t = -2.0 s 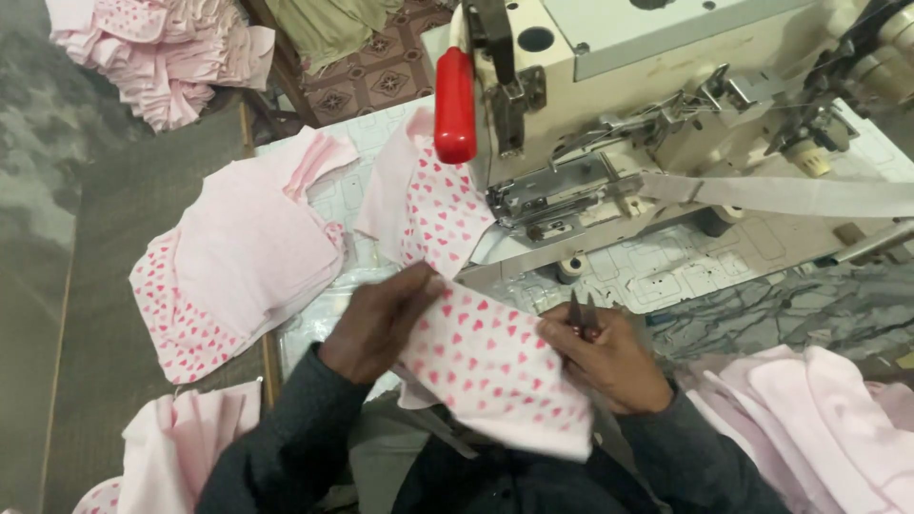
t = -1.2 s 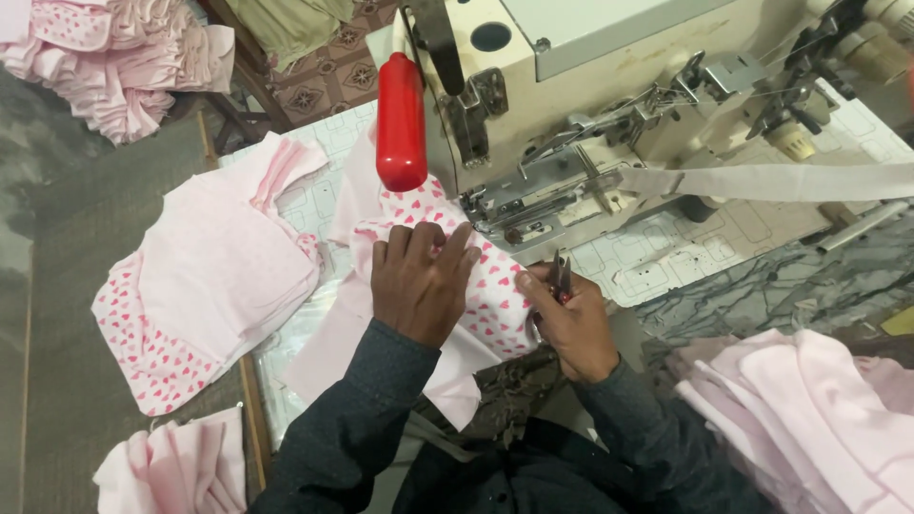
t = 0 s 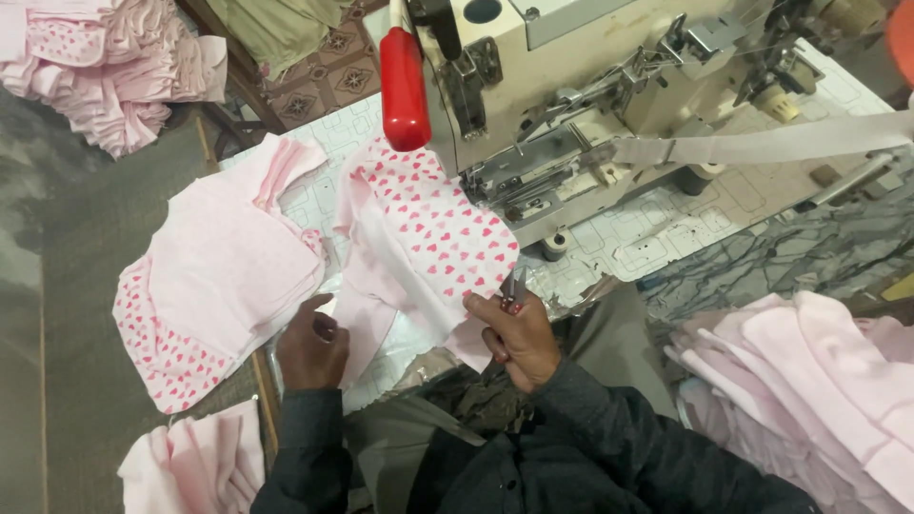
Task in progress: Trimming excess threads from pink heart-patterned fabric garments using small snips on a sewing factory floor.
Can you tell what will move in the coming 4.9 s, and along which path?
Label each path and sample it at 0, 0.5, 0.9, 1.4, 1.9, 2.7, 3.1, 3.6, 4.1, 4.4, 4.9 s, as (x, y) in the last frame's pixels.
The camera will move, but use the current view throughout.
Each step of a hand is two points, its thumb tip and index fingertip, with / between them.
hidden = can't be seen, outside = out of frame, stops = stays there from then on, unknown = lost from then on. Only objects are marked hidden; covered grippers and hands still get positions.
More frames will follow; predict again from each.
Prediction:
small metal thread snips with red handle: (511, 293) (487, 315) (510, 297) (550, 255) (551, 259) (594, 279) (537, 307) (399, 332) (367, 334) (378, 326) (362, 320)
pink garment with heart-patterned panels: (351, 193) (351, 193) (351, 193) (351, 193) (326, 235) (280, 309) (293, 295) (278, 323) (278, 325) (287, 317) (290, 317)
pink garment with heart-patterned panels: (428, 257) (446, 249) (442, 232) (422, 255) (411, 256) (414, 266) (423, 274) (423, 249) stops
left hand: (338, 334)/(332, 299) (476, 262)/(495, 222) (486, 296)/(496, 218) (391, 296)/(314, 218) (320, 186)/(331, 112) (366, 366)/(347, 379) (350, 320)/(333, 318) (346, 364)/(358, 356) (348, 362)/(361, 361) (342, 360)/(326, 354) (338, 362)/(324, 354)
right hand: (466, 298)/(495, 310) (439, 312)/(454, 334) (472, 298)/(474, 310) (500, 261)/(503, 256) (502, 275)/(508, 257) (565, 290)/(580, 259) (530, 330)/(528, 284) (413, 337)/(390, 320) (376, 334)/(364, 328) (377, 337)/(366, 316) (367, 323)/(350, 309)

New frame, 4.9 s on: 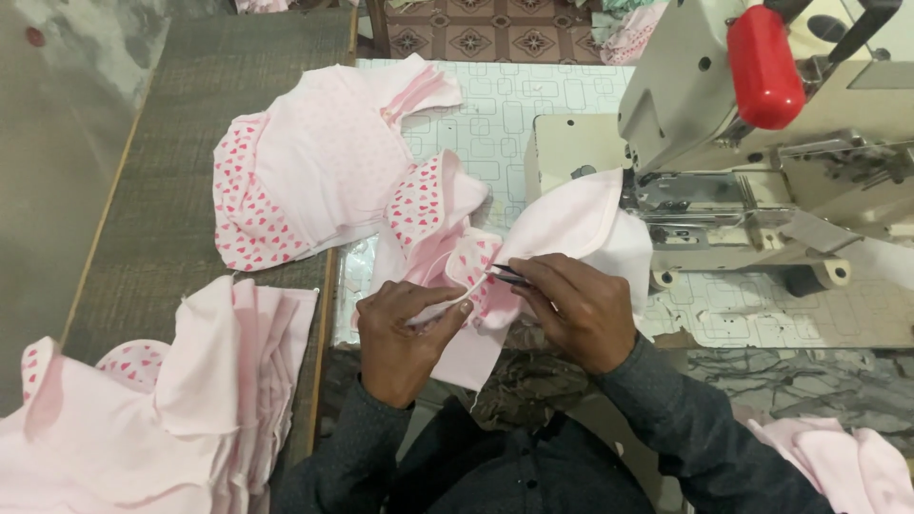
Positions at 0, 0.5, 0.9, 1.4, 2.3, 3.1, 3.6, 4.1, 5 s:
small metal thread snips with red handle: (511, 277) (522, 268) (466, 302) (455, 308) (404, 197) (409, 232) (10, 235) (321, 280) (545, 313)
pink garment with heart-patterned panels: (433, 243) (434, 243) (430, 235) (427, 244) (291, 347) (338, 311) outside outside (333, 321)
pink garment with heart-patterned panels: (578, 231) (578, 231) (578, 231) (578, 231) (578, 231) (578, 231) (578, 231) (578, 231) (528, 239)
left hand: (466, 305)/(462, 292) (439, 298)/(432, 285) (440, 302)/(438, 287) (448, 317)/(446, 301) (85, 337)/(65, 347) (254, 272)/(243, 243) outside outside (488, 284)/(500, 244)
right hand: (512, 282)/(508, 262) (513, 282)/(517, 252) (466, 318)/(468, 290) (460, 317)/(463, 300) (384, 261)/(386, 215) (393, 260)/(402, 246) outside (234, 469)/(226, 467) (553, 298)/(538, 283)

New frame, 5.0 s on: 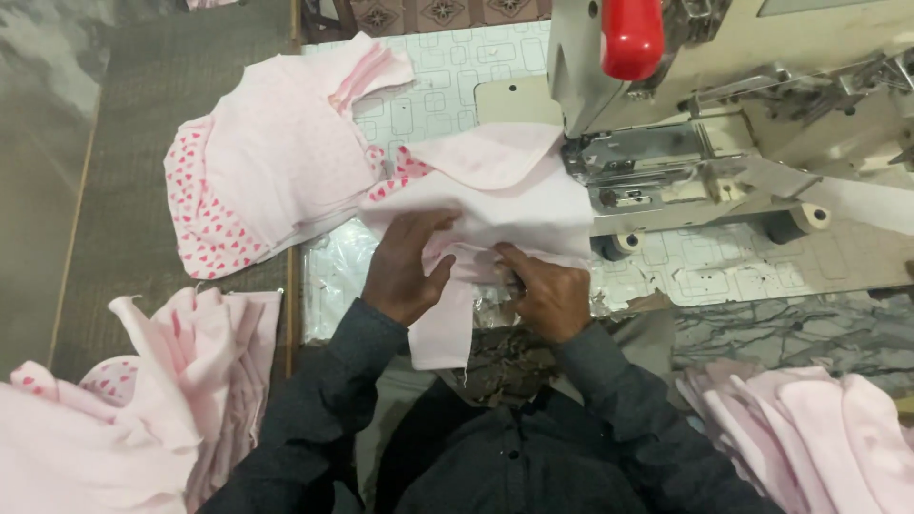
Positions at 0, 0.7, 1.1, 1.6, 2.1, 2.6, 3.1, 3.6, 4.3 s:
small metal thread snips with red handle: (511, 281) (618, 239) (641, 253) (644, 254) (651, 251) (623, 255) (597, 247) (644, 237) (639, 230)
pink garment with heart-patterned panels: (486, 207) (493, 270) (510, 272) (506, 234) (499, 208) (501, 208) (502, 207) (527, 220) (514, 198)
left hand: (451, 258)/(455, 215) (421, 429)/(435, 408) (423, 400)/(430, 401) (406, 341)/(432, 340) (414, 297)/(440, 291) (403, 285)/(442, 290) (404, 292)/(459, 296) (555, 334)/(588, 327) (593, 283)/(595, 271)
right hand: (519, 265)/(500, 251) (637, 232)/(616, 233) (583, 263)/(599, 254) (587, 264)/(588, 253) (595, 256)/(599, 248) (579, 245)/(576, 253) (559, 233)/(556, 248) (597, 223)/(598, 223) (590, 208)/(623, 224)

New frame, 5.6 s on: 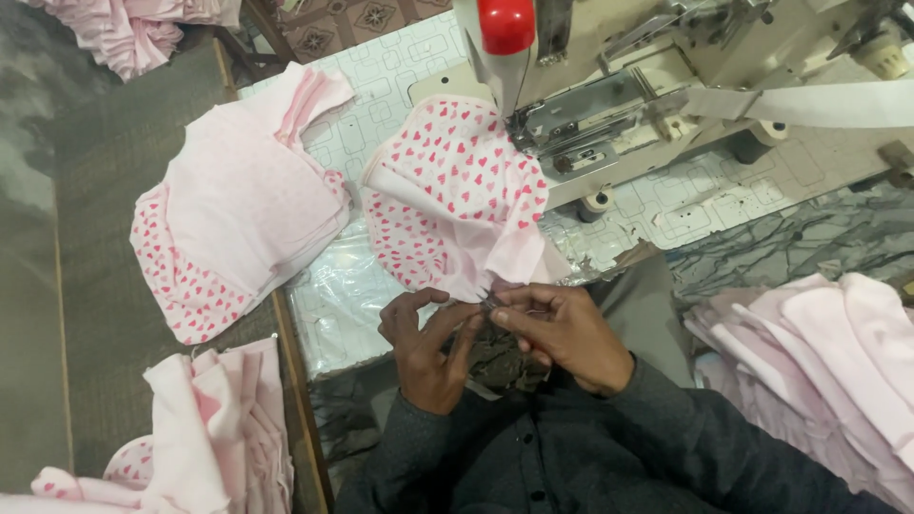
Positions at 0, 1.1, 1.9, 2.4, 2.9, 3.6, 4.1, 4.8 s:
small metal thread snips with red handle: (497, 303) hidden (544, 247) (619, 212) (593, 213) (614, 258) (644, 264) (614, 204)
pink garment with heart-patterned panels: (457, 200) (475, 243) (484, 211) (540, 247) (508, 247) (489, 251) (512, 262) (455, 163)
left hand: (474, 311)/(478, 308) (532, 368)/(521, 352) (527, 234)/(535, 217) (552, 233)/(552, 177) (473, 147)/(480, 127) (469, 304)/(478, 267) (503, 320)/(512, 298) (429, 184)/(399, 134)
right hand: (501, 320)/(500, 304) (518, 276)/(519, 293) (506, 258)/(514, 263) (583, 219)/(577, 223) (557, 217)/(558, 213) (569, 269)/(579, 274) (596, 281)/(584, 283) (559, 208)/(564, 205)

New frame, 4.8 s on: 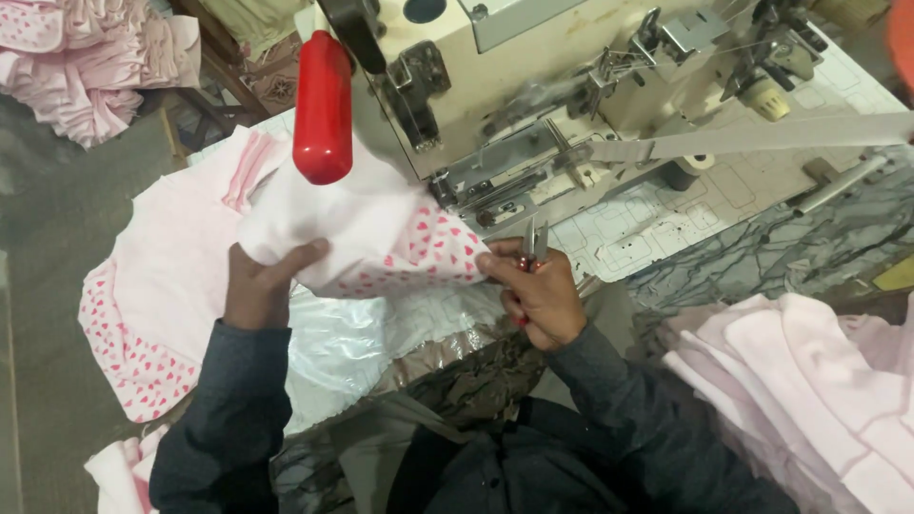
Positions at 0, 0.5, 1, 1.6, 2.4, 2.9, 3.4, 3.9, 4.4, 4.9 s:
small metal thread snips with red handle: (533, 248) (486, 291) (521, 262) (527, 243) (482, 319) (348, 336) (272, 299) (563, 342) (509, 266) (536, 260)
pink garment with heart-patterned panels: (364, 228) (390, 237) (387, 227) (376, 237) (343, 210) (285, 197) stops
pink garment with heart-patterned panels: (171, 271) (171, 271) (171, 271) (171, 271) (171, 271) (171, 271) (172, 266) (429, 428) (385, 313) (415, 308)
left hand: (343, 248)/(313, 202) (444, 269)/(453, 228) (443, 302)/(452, 223) (444, 280)/(436, 242) (416, 208)/(406, 160) (206, 303)/(211, 271) (181, 248)/(174, 242) (422, 440)/(374, 407) (371, 180)/(360, 187) (441, 238)/(435, 220)
right hand: (478, 258)/(488, 251) (441, 297)/(455, 302) (476, 268)/(474, 277) (479, 245)/(483, 246) (453, 322)/(436, 326) (343, 339)/(321, 324) (240, 316)/(244, 262) (515, 362)/(503, 360) (468, 270)/(470, 281) (496, 261)/(497, 272)

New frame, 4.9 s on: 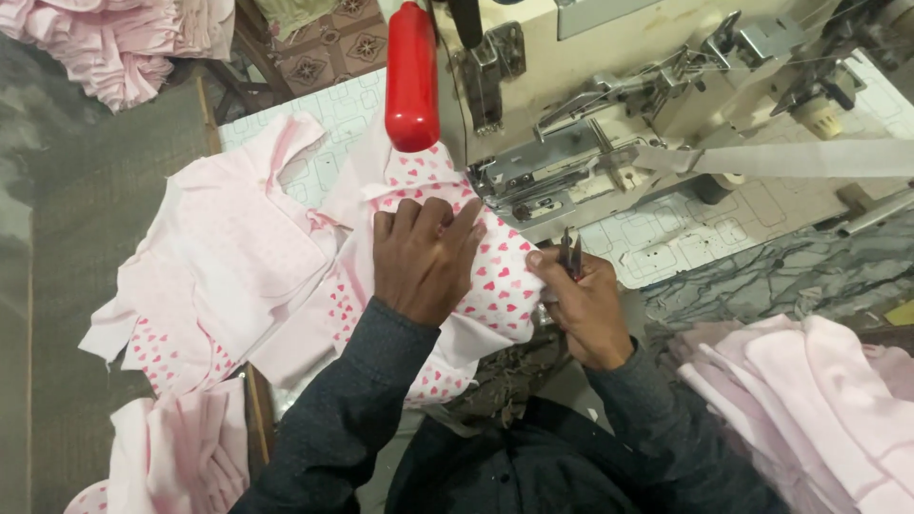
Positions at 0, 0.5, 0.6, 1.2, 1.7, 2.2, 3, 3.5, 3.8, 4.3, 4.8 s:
small metal thread snips with red handle: (570, 257) (561, 248) (547, 249) (497, 301) (517, 294) (556, 259) (554, 264) (553, 268) (556, 272) (497, 285) (534, 255)
pink garment with heart-patterned panels: (450, 293) (459, 282) (447, 281) (440, 260) (436, 265) (434, 265) (405, 238) (365, 222) (364, 218) (357, 223) (413, 276)
left hand: (478, 226)/(474, 207) (460, 216)/(461, 190) (451, 205)/(456, 182) (483, 271)/(506, 216) (484, 293)/(500, 206) (399, 287)/(316, 201) (287, 260)/(253, 194) (240, 207)/(202, 166) (230, 203)/(195, 171) (227, 221)/(199, 187) (342, 388)/(343, 362)
right hand: (530, 255)/(529, 266) (517, 246)/(513, 253) (506, 245)/(505, 250) (455, 294)/(457, 299) (486, 285)/(485, 296) (508, 266)/(512, 250) (506, 282)/(506, 273) (505, 283)/(504, 274) (505, 285)/(505, 283) (455, 277)/(462, 297) (498, 254)/(503, 255)

